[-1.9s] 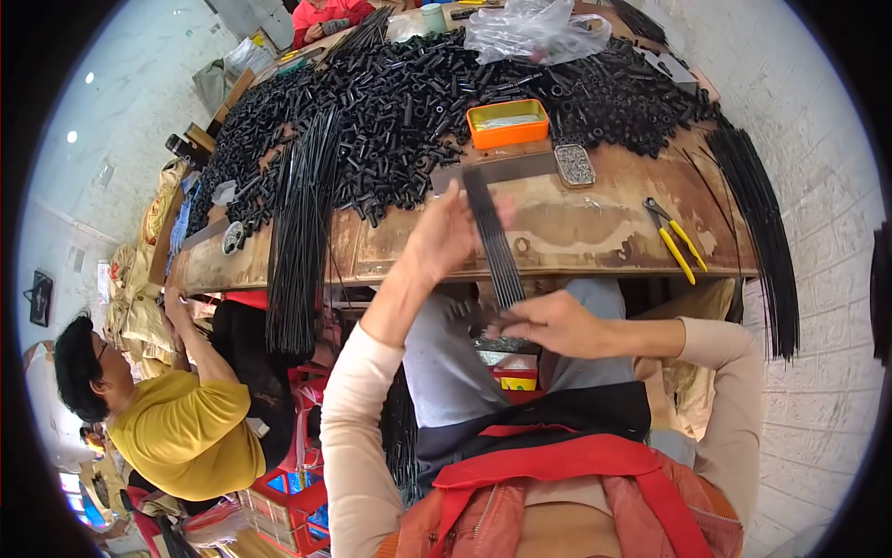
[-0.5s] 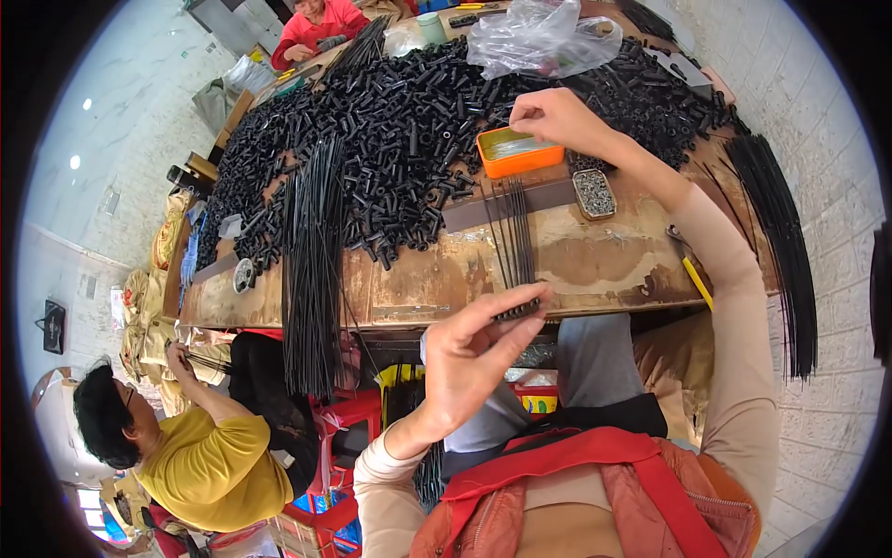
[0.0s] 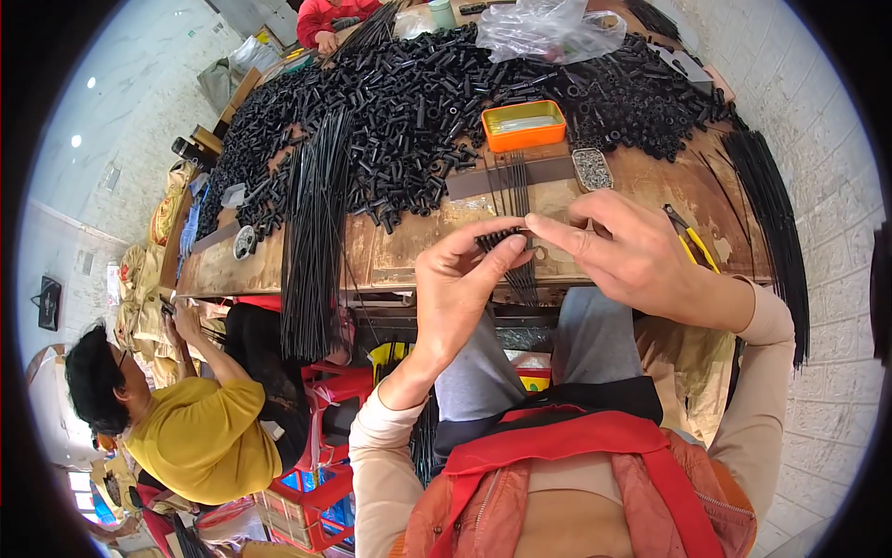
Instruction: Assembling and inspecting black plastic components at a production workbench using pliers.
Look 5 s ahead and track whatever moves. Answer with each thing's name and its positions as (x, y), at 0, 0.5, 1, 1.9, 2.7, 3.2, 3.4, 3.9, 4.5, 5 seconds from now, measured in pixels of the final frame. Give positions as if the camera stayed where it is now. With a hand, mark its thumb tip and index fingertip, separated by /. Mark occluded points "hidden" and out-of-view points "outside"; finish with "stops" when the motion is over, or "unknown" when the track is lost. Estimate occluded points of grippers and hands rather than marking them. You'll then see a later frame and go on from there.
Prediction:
thin silver wire: (530, 227) (530, 233) (544, 227) (547, 222) (526, 227) (526, 227) (483, 267) (531, 343) stops
left hand: (516, 244)/(518, 218) (520, 249)/(524, 224) (518, 244)/(524, 221) (518, 247)/(521, 217) (510, 248)/(513, 217) (525, 283)/(520, 238) (530, 297)/(532, 239) (508, 282)/(549, 243) (512, 278)/(550, 240) (540, 289)/(550, 241)
right hand: (579, 248)/(537, 225) (578, 249)/(545, 220) (607, 241)/(579, 211) (611, 241)/(586, 206) (591, 250)/(560, 218) (571, 187)/(547, 166) (559, 145)/(550, 137) (527, 122)/(527, 123) (547, 168)/(530, 155) (536, 163)/(527, 156)

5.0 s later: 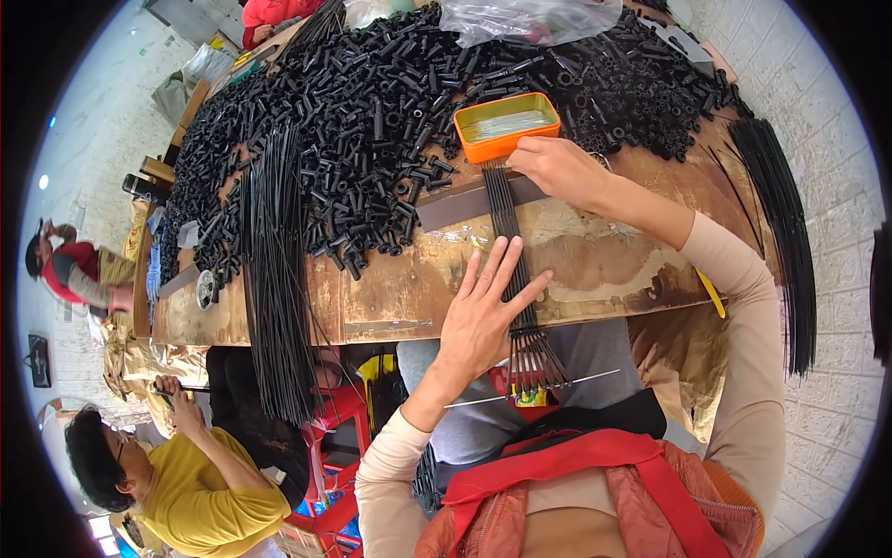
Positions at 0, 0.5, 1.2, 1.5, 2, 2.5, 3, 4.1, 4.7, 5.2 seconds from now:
bundle of black umbrella ribs: (514, 276) (516, 274) (514, 272) (513, 268) (523, 320) (524, 334) (525, 336) (525, 339) (525, 337) (528, 330)
thin silver wire: (532, 391) (538, 373) (532, 370) (536, 368) (530, 433) (522, 495) (523, 494) (528, 493) (532, 490) (531, 476)
left hand: (538, 325)/(549, 272) (540, 329)/(549, 271) (515, 316)/(550, 270) (544, 329)/(547, 270) (508, 327)/(546, 286) (500, 328)/(549, 287) (504, 326)/(548, 287) (510, 326)/(550, 287) (504, 327)/(551, 287) (492, 340)/(525, 289)
right hand: (525, 171)/(514, 164) (534, 168)/(533, 163) (524, 168)/(524, 160) (502, 133)/(500, 126) (513, 131)/(511, 124) (536, 179)/(518, 173) (530, 179)/(512, 173) (505, 177)/(500, 169) (526, 169)/(527, 165) (523, 190)/(498, 157)

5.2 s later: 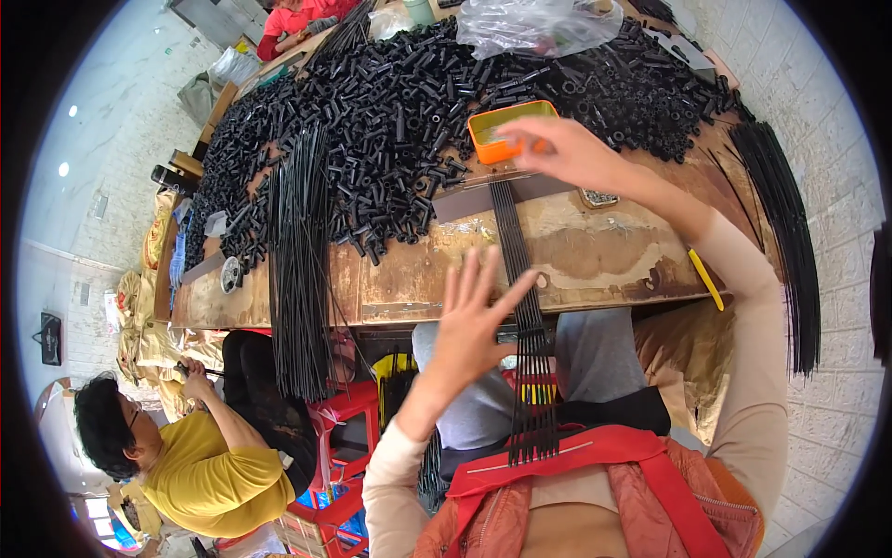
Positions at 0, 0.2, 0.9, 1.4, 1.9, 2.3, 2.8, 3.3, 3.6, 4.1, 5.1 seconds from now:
bundle of black umbrella ribs: (530, 318) (524, 301) (564, 209) (653, 343) (552, 315) (556, 324) (545, 316) (545, 316) (536, 328) (580, 477) (578, 496)
thin silver wire: (530, 460) hidden hidden hidden hidden hidden hidden hidden hidden (533, 357) (531, 371)
thin silver wire: (502, 177) hidden hidden hidden hidden hidden hidden hidden hidden (538, 362) (537, 377)
black plastic flanged tube: hidden hidden hidden hidden hidden hidden hidden hidden (487, 206) (425, 326) (445, 400)
small black plastic cap: hidden hidden hidden hidden hidden hidden hidden hidden hidden (451, 309) (476, 388)
left hand: (496, 328)/(527, 278) (510, 257)/(518, 221) (585, 320)/(581, 333) (572, 338)/(585, 289) (555, 404)/(554, 391) (476, 301)/(479, 290) (422, 136)/(410, 127) (432, 164)/(441, 153) (507, 212)/(503, 200) (479, 323)/(485, 316) (466, 393)/(472, 378)
right hand: (525, 186)/(502, 157) (547, 361)/(500, 319) (717, 135)/(667, 46) (683, 147)/(651, 235) (554, 342)/(548, 366) (544, 323)/(540, 322) (530, 330)/(530, 331) (532, 329)/(530, 328) (540, 327)/(523, 330) (538, 402)/(534, 397) (532, 419)/(530, 416)

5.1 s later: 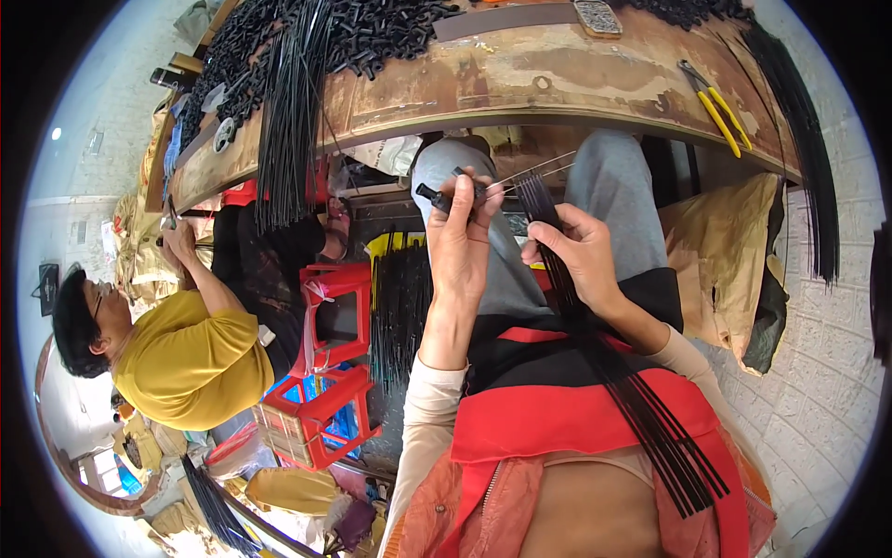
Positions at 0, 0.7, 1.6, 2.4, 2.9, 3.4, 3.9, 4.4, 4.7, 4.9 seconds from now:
black plastic flanged tube: (435, 197) (448, 200) (455, 192) (445, 200) (453, 207) (457, 206) (458, 206) (467, 211) stops
small black plastic cap: (471, 183) (492, 174) stops
left hand: (458, 184)/(467, 174) (482, 181)/(487, 161) (488, 180)/(492, 180) (483, 189)/(489, 180) (495, 198)/(493, 176) (492, 199)/(496, 177) (495, 195)/(501, 174) (495, 201)/(517, 185) stops

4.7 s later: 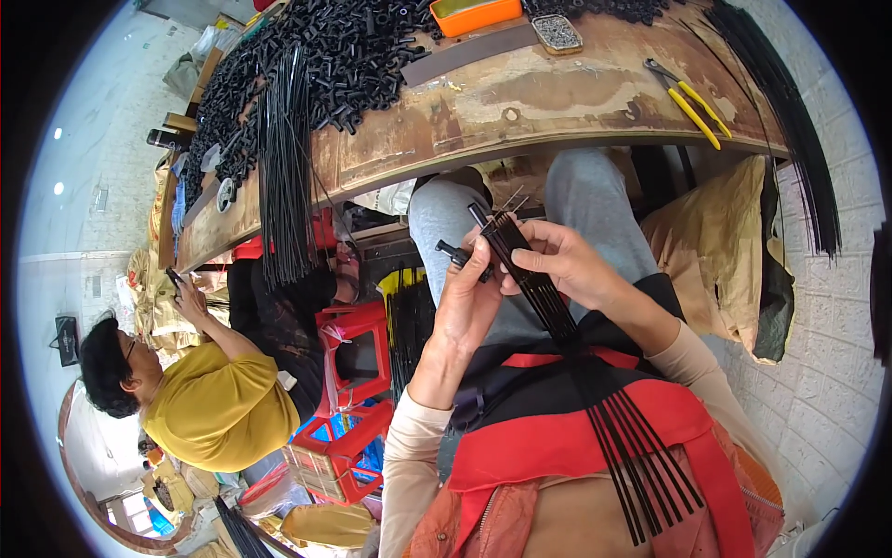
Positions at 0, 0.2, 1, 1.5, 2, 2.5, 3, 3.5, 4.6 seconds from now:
black plastic flanged tube: (454, 254) (454, 249) (445, 250) (415, 198) (451, 188) (451, 189) (457, 190) stops
left hand: (481, 238)/(501, 221) (479, 235)/(499, 220) (462, 229)/(483, 209) (423, 170)/(473, 152) (471, 202)/(464, 176) (467, 205)/(456, 180) (471, 208)/(463, 179) (469, 207)/(458, 182) (484, 237)/(473, 206)
right hand: (518, 253)/(507, 252) (515, 256)/(509, 253) (515, 256)/(499, 247) (514, 262)/(498, 253) (513, 258)/(495, 244) (510, 256)/(491, 240) stops

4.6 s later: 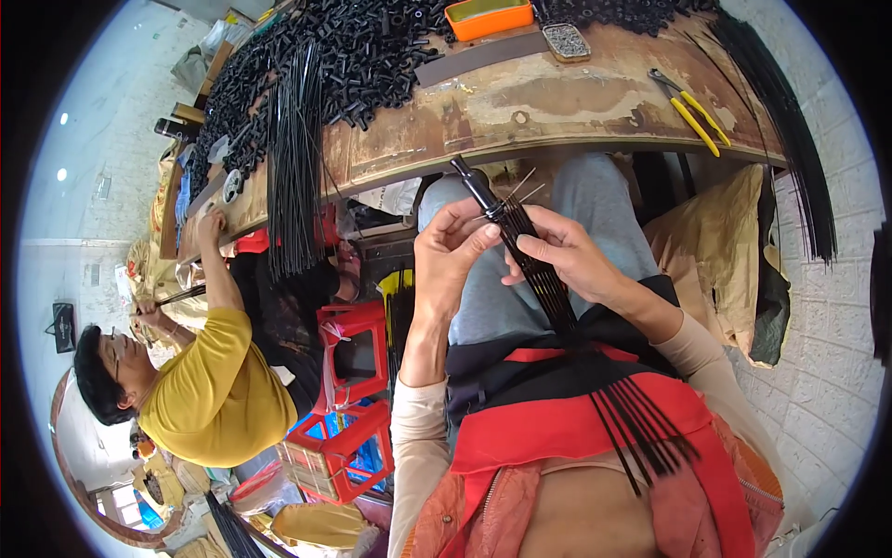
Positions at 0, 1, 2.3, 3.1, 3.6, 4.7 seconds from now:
bundle of black umbrella ribs: (571, 342) (490, 240) (489, 251) (481, 237) (484, 236) (477, 238)
thin silver wire: (516, 190) (473, 168) (466, 169) (480, 166) (473, 169) (468, 186)
thin silver wire: (527, 197) (477, 172) (471, 173) hidden hidden hidden
black plastic flanged tube: (474, 183) (421, 171) (415, 175) (436, 146) (444, 156) (428, 169)
left hand: (494, 232)/(484, 202) (453, 214)/(446, 180) (428, 209)/(438, 184) (474, 197)/(463, 179) (482, 199)/(479, 184) (483, 204)/(468, 192)
right hand: (520, 240)/(499, 232) (482, 220)/(478, 219) (485, 221)/(476, 220) (486, 208)/(485, 196) (490, 209)/(487, 199) (486, 225)/(488, 220)

